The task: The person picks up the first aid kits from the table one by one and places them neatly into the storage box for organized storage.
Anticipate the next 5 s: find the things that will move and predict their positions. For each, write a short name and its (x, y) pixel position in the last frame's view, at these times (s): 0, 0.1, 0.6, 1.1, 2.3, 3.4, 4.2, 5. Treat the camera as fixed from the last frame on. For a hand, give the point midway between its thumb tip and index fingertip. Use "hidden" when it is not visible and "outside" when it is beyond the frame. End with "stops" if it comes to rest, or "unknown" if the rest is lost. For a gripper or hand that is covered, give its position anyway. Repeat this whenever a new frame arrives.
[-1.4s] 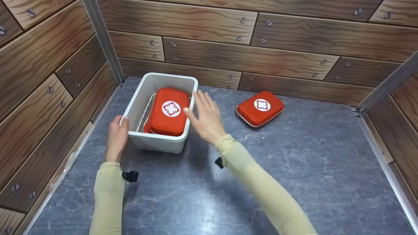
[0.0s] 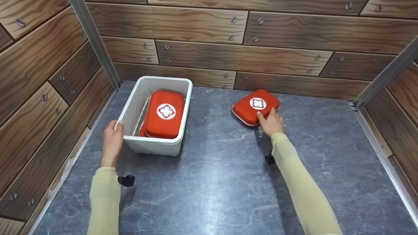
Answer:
red first aid kit with white emblem: (256, 107) (256, 107) (255, 107) (256, 105) (254, 104) (261, 109) (258, 101) (239, 91)
right hand: (271, 113) (270, 113) (267, 114) (262, 117) (262, 116) (273, 119) (272, 111) (255, 102)

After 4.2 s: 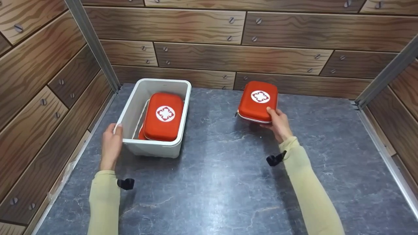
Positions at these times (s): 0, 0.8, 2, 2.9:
red first aid kit with white emblem: (258, 101) (238, 92) (200, 91) (169, 95)
right hand: (272, 112) (254, 102) (218, 101) (187, 103)

